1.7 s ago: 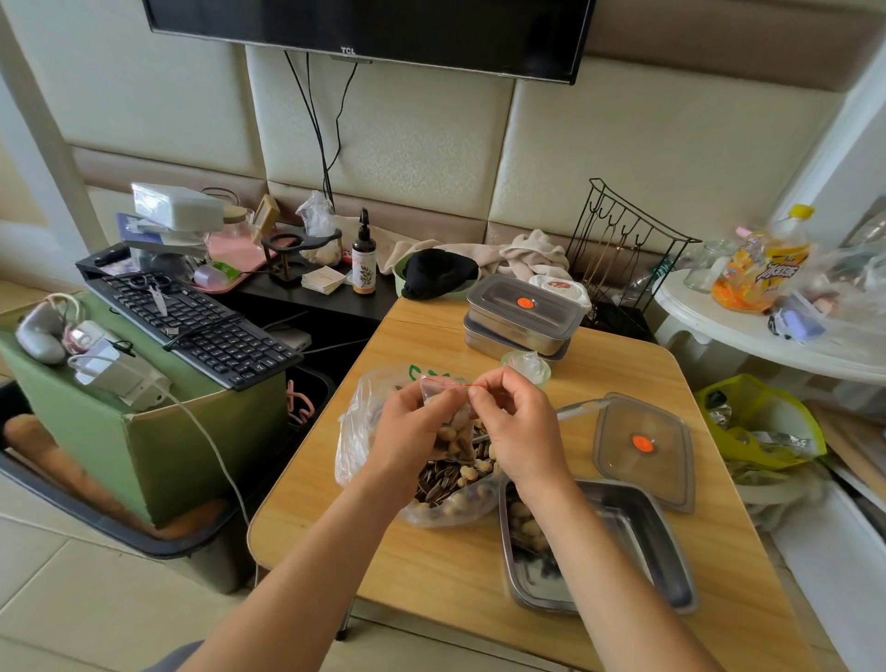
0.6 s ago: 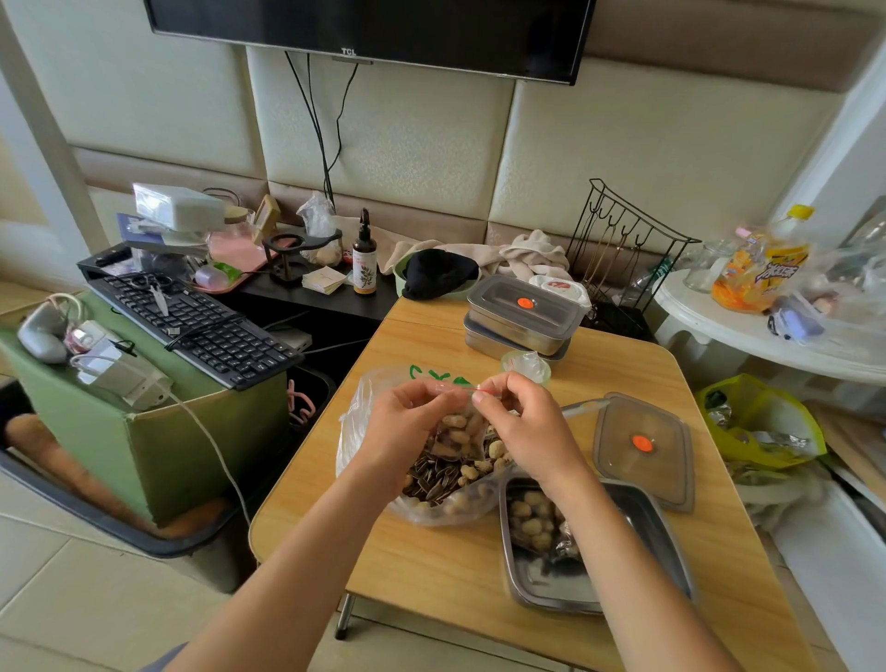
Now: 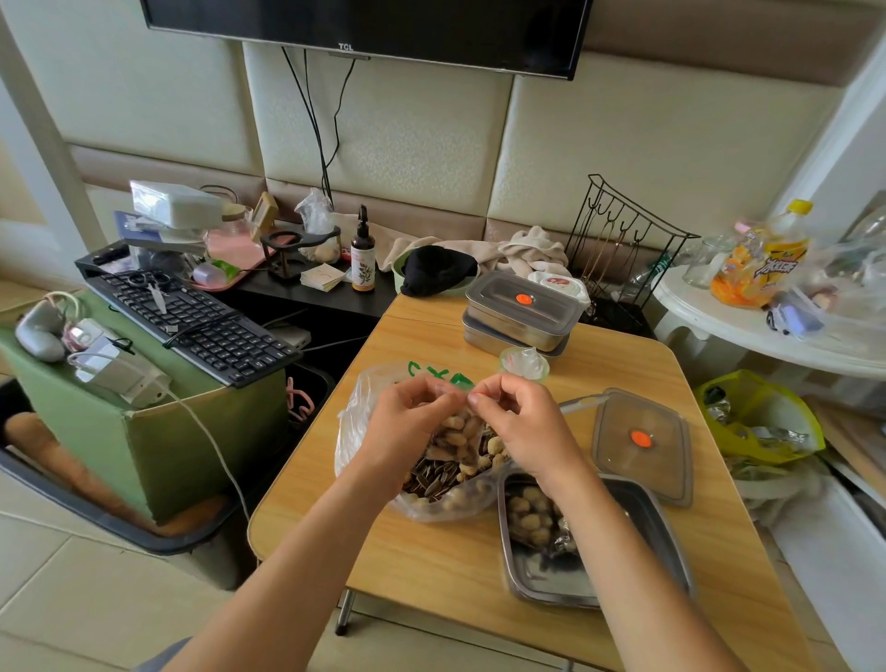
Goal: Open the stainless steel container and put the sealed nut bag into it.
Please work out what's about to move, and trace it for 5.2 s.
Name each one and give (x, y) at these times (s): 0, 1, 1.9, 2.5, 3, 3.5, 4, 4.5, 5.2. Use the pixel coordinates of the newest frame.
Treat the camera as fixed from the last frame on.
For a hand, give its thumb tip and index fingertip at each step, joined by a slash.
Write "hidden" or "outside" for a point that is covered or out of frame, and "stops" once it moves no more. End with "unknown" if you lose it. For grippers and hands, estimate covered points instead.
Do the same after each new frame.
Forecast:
small clear zip bag of nuts: (455, 432) (457, 435) (564, 481) (629, 545) (622, 532) (626, 533) (618, 518) stops
small clear zip bag with red seal line: hidden hidden hidden hidden hidden hidden hidden (516, 357) (438, 390)
left hand: (462, 396)/(458, 407) (456, 388)/(466, 394) (571, 482)/(554, 428) (561, 485)/(575, 471) (553, 487)/(578, 467) (553, 485)/(572, 469) (499, 431)/(525, 430) (467, 394)/(485, 391) (444, 372)/(443, 389)
right hand: (470, 395)/(468, 402) (466, 392)/(475, 403) (574, 456)/(561, 449) (631, 561)/(636, 529) (632, 533)/(620, 491) (592, 458)/(597, 458) (533, 384)/(514, 363) (535, 347)/(519, 351) (453, 388)/(445, 383)

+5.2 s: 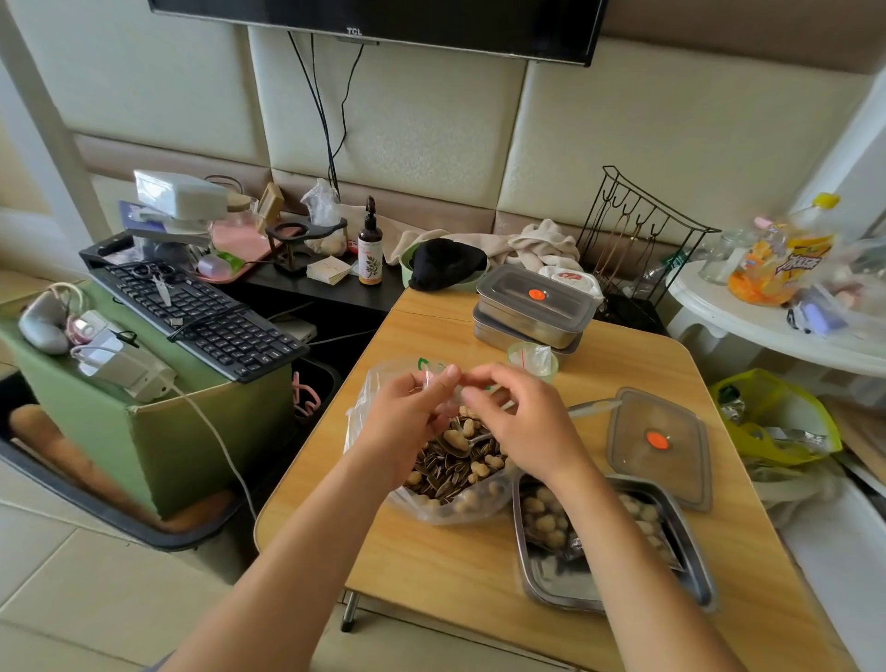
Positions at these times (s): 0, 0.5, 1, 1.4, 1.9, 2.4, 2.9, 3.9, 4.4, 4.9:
small clear zip bag with red seal line: (450, 388) (463, 407) (468, 403) (460, 398) (461, 416) (465, 414) (459, 412) (447, 413) (441, 406) (404, 399)
long-handled metal spoon: (579, 409) (579, 409) (579, 409) (579, 409) (579, 409) (579, 409) (579, 409) (579, 409) (579, 409) (531, 402)
left hand: (457, 370)/(455, 387) (461, 404)/(435, 397) (445, 381)/(440, 378) (468, 397)/(466, 405) (460, 399)/(462, 413) (459, 417)/(453, 423) (473, 434)/(478, 381) (475, 416)/(451, 406) (467, 421)/(443, 398) (419, 405)/(395, 384)
right hand: (467, 386)/(458, 381) (495, 397)/(487, 398) (488, 396)/(485, 402) (467, 405)/(466, 403) (470, 401)/(463, 406) (480, 394)/(482, 401) (475, 408)/(476, 408) (461, 406)/(447, 396) (576, 381)/(575, 378) (579, 371)/(567, 384)

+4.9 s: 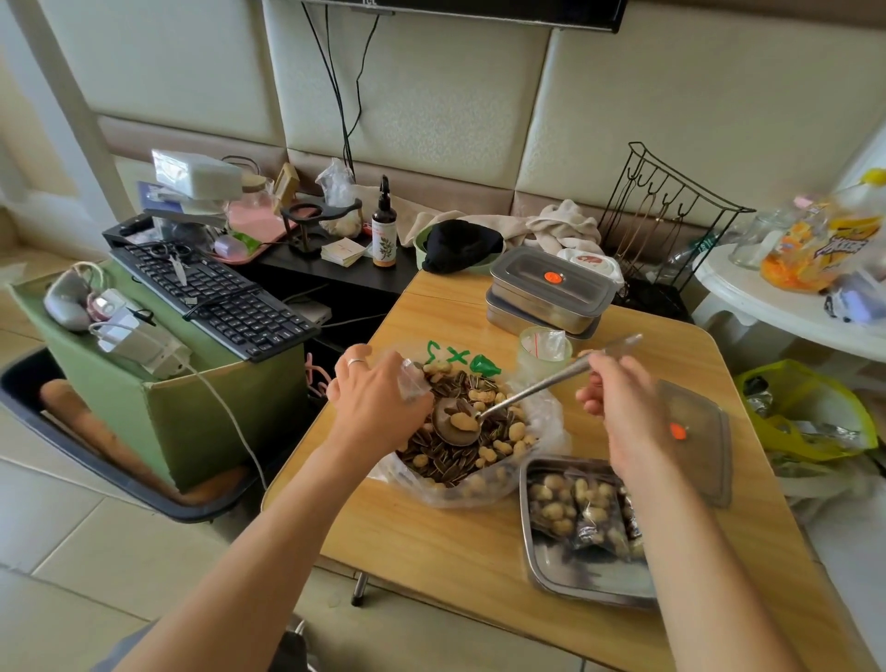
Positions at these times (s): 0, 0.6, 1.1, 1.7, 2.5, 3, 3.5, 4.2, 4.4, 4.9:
small clear zip bag with red seal line: (413, 382) (416, 383) (421, 392) (419, 394) (460, 401) (451, 378) (458, 381) (456, 383) (447, 371) (407, 357)
long-handled metal spoon: (537, 387) (527, 347) (499, 362) (542, 400) (541, 353) (527, 337) (509, 339) (529, 337) (570, 336) (494, 374)
left hand: (427, 389)/(404, 367) (425, 387)/(402, 361) (436, 404)/(409, 378) (439, 403)/(415, 377) (477, 414)/(446, 389) (476, 388)/(445, 371) (491, 384)/(453, 373) (490, 384)/(456, 373) (473, 366)/(448, 365) (423, 345)/(411, 350)
right hand: (594, 357)/(581, 370) (545, 330)/(535, 339) (505, 353)/(499, 363) (570, 381)/(552, 391) (562, 329)/(543, 346) (543, 322)/(530, 326) (528, 323)/(516, 332) (550, 325)/(539, 333) (589, 317)/(572, 332) (489, 357)/(488, 370)

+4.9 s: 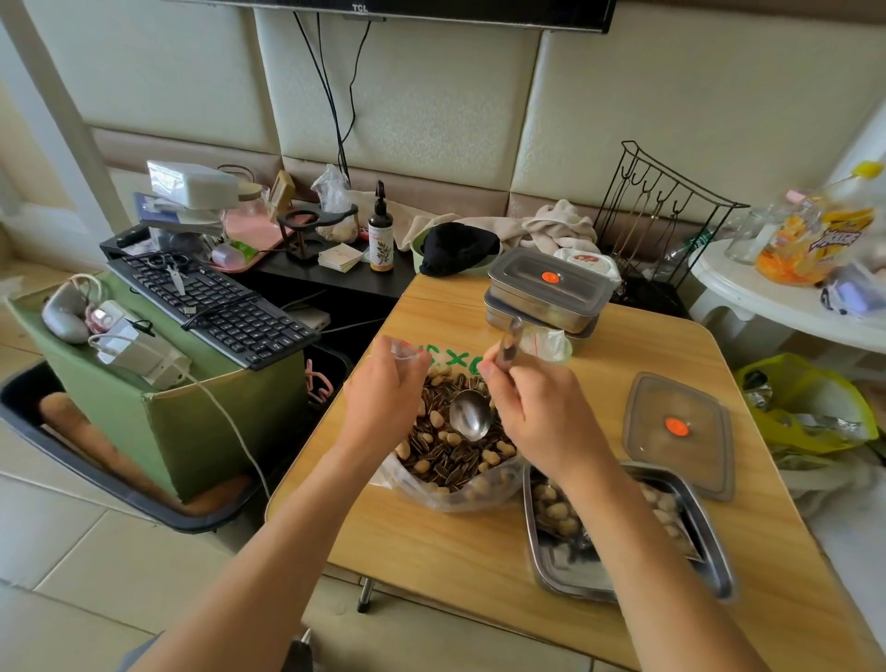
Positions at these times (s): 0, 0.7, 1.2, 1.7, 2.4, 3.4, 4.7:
small clear zip bag with red seal line: (407, 360) (423, 371) (455, 395) (470, 396) (467, 386) (441, 367) (381, 350)
long-handled metal spoon: (496, 374) (539, 372) (585, 360) (527, 358) (527, 345) (571, 357) (494, 370)
left hand: (423, 348)/(411, 353) (442, 371)/(418, 361) (454, 406)/(442, 391) (492, 408)/(458, 382) (492, 386)/(459, 372) (453, 358)/(442, 356) (395, 333)/(387, 336)
right hand: (489, 358)/(489, 371) (552, 347)/(536, 369) (620, 331)/(593, 351) (536, 333)/(524, 352) (545, 330)/(539, 341) (589, 327)/(576, 344) (502, 344)/(493, 364)

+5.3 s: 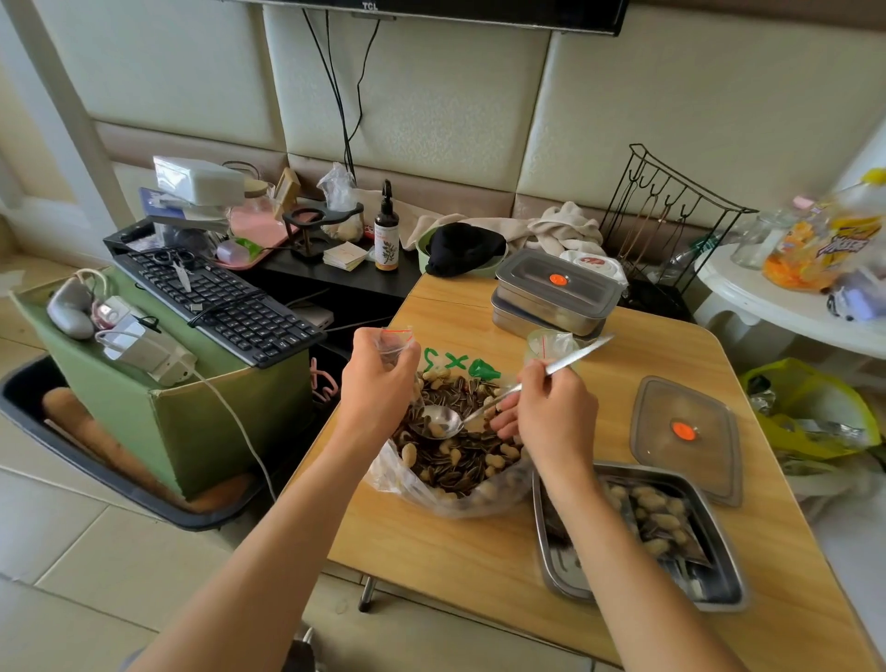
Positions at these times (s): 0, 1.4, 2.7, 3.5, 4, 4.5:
small clear zip bag with red seal line: (393, 349) (464, 399) (486, 405) (500, 421) (489, 399) (487, 399)
long-handled metal spoon: (512, 389) (532, 360) (625, 395) stops
left hand: (410, 336)/(399, 336) (490, 399)/(463, 381) (510, 420)/(479, 376) (510, 388)/(501, 381) (494, 367)/(497, 373) (495, 365)/(497, 378)
right hand: (538, 359)/(516, 380) (555, 345)/(544, 376) (499, 406)/(499, 415) (521, 387)/(516, 399) (520, 371)/(515, 380) (519, 371)/(520, 377)

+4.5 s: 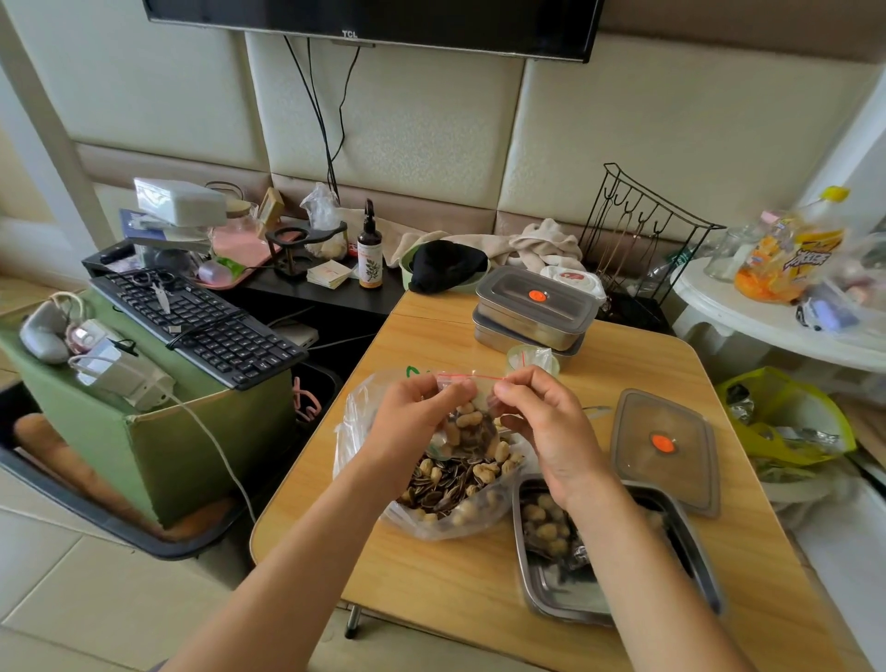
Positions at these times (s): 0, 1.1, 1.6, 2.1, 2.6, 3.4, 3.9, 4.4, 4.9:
small clear zip bag with red seal line: (465, 417) (475, 433) stops
right hand: (496, 388)/(497, 394) (486, 391)/(488, 403) (500, 389)/(498, 399) (481, 392)/(482, 403) (481, 392)/(481, 400) (479, 395)/(481, 405) (484, 391)/(483, 398) (481, 400)/(486, 407) (486, 395)/(490, 403)

